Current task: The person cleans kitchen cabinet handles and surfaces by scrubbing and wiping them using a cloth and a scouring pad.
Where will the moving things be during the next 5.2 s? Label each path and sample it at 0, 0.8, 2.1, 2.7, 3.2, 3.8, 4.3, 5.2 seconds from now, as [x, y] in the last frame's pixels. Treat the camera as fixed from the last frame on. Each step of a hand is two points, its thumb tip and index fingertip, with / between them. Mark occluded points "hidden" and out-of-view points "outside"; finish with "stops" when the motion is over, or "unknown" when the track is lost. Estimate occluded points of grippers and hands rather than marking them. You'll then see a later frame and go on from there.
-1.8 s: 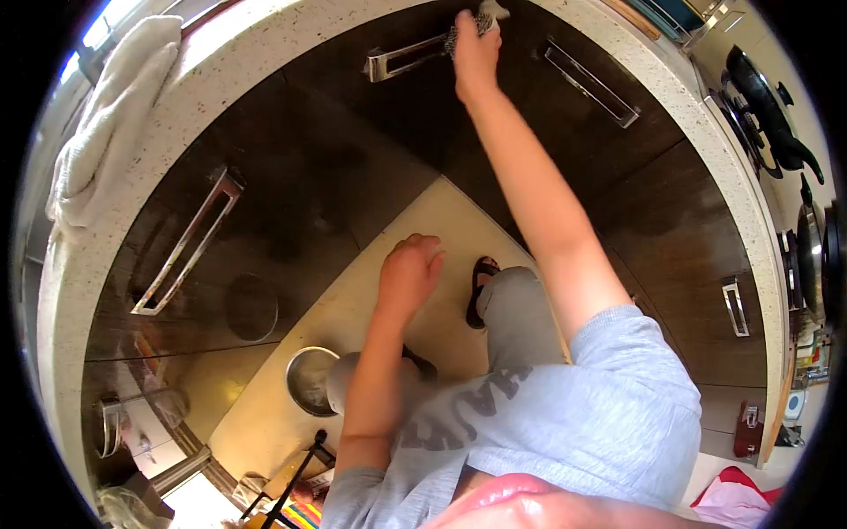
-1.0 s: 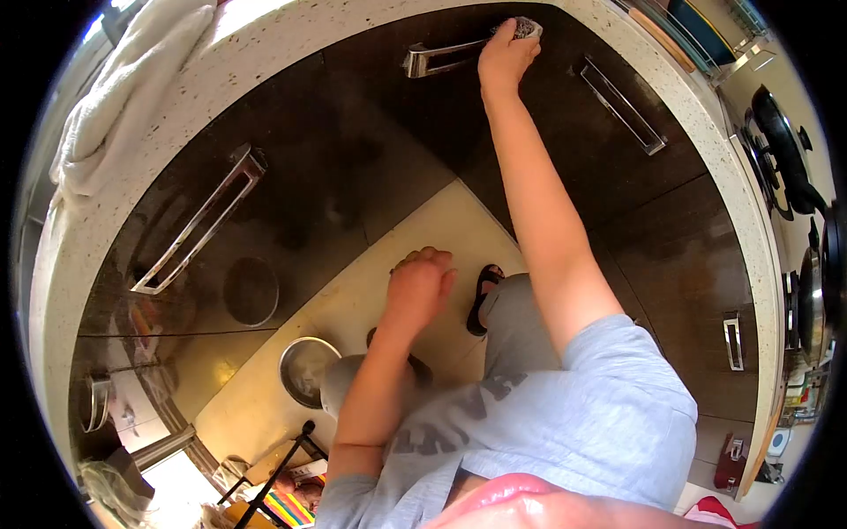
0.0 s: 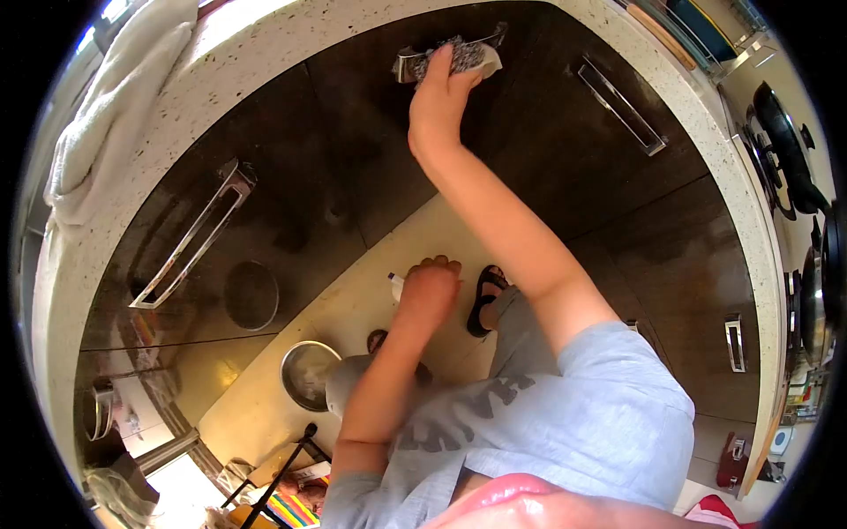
steel scouring pad with white cloth: [463, 58] [431, 43] [435, 31] [419, 34] [519, 20] [519, 17] [519, 24] [435, 105]
left hand: [457, 284]/[453, 272] [416, 291]/[409, 281] [450, 283]/[445, 274] [455, 279]/[448, 270] [460, 277]/[453, 268] [467, 279]/[461, 270] [470, 282]/[463, 274] [450, 278]/[446, 268]
right hand: [442, 53]/[485, 56] [387, 56]/[434, 29] [419, 62]/[408, 49] [405, 70]/[401, 53] [502, 24]/[516, 14] [504, 19]/[513, 12] [507, 20]/[513, 21] [418, 122]/[421, 108]

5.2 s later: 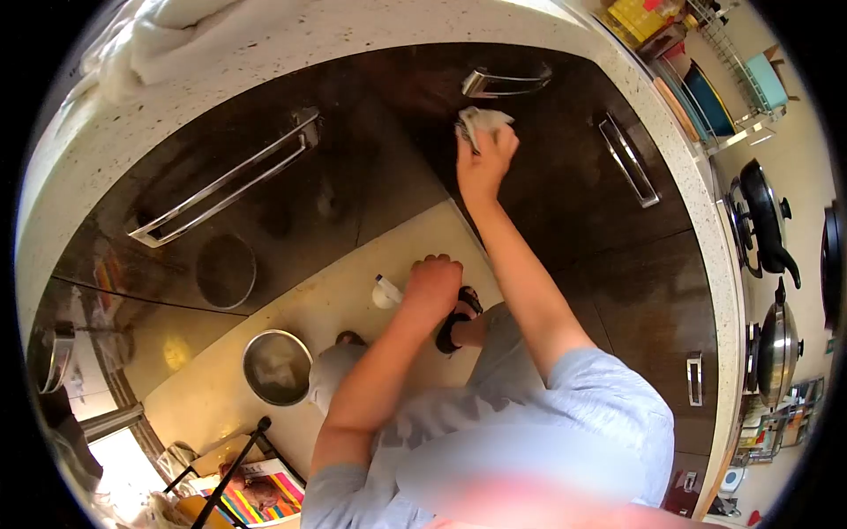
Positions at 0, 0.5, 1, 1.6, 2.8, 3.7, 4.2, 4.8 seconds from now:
steel scouring pad with white cloth: [482, 124] [493, 76] [474, 124] [475, 100] [546, 92] [563, 84] [559, 77] [490, 97]
right hand: [461, 135]/[469, 123] [462, 91]/[472, 73] [442, 133]/[455, 117] [451, 102]/[462, 96] [543, 90]/[548, 89] [561, 81]/[569, 81] [548, 77]/[566, 75] [475, 90]/[504, 94]

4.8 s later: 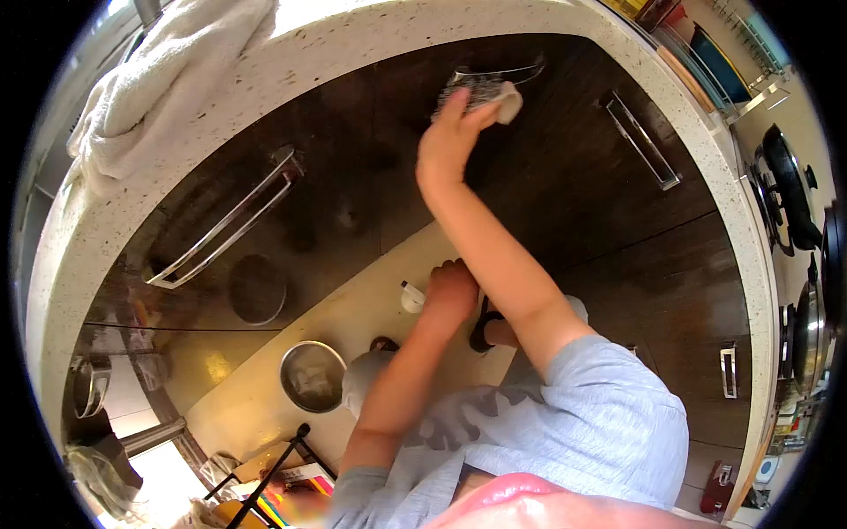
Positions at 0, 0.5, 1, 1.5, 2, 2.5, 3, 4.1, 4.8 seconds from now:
steel scouring pad with white cloth: [479, 95] [531, 91] [493, 113] [497, 95] [557, 67] [555, 59] [533, 60] [458, 301] [240, 388]
left hand: [473, 288]/[466, 278] [469, 293]/[462, 283] [476, 288]/[470, 277] [471, 289]/[463, 278] [466, 292]/[460, 281] [479, 288]/[476, 279] [478, 290]/[472, 281] [452, 308]/[461, 291] [274, 375]/[224, 375]
right hand: [460, 91]/[495, 89] [532, 78]/[534, 77] [487, 111]/[504, 91] [466, 101]/[517, 82] [546, 61]/[555, 60] [555, 60]/[559, 56] [506, 78]/[529, 61] [496, 289]/[467, 280] [495, 379]/[477, 333]

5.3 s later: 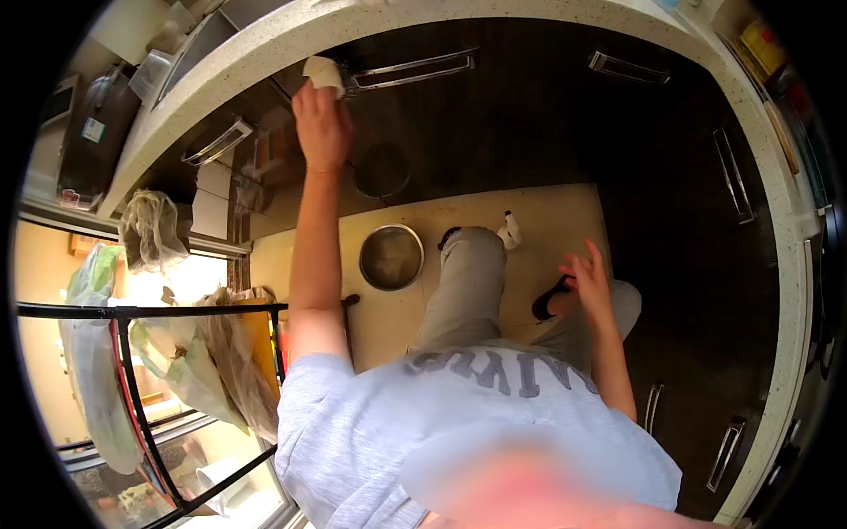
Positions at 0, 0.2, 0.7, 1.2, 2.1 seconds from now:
steel scouring pad with white cloth: [326, 75] [423, 54] [396, 64] [366, 79] [488, 64]
left hand: [342, 104]/[331, 81] [419, 82]/[430, 60] [393, 86]/[412, 66] [370, 97]/[393, 77] [480, 86]/[504, 70]
right hand: [577, 257]/[584, 238] [556, 244]/[560, 224] [571, 255]/[567, 246] [560, 258]/[553, 249] [546, 252]/[538, 244]

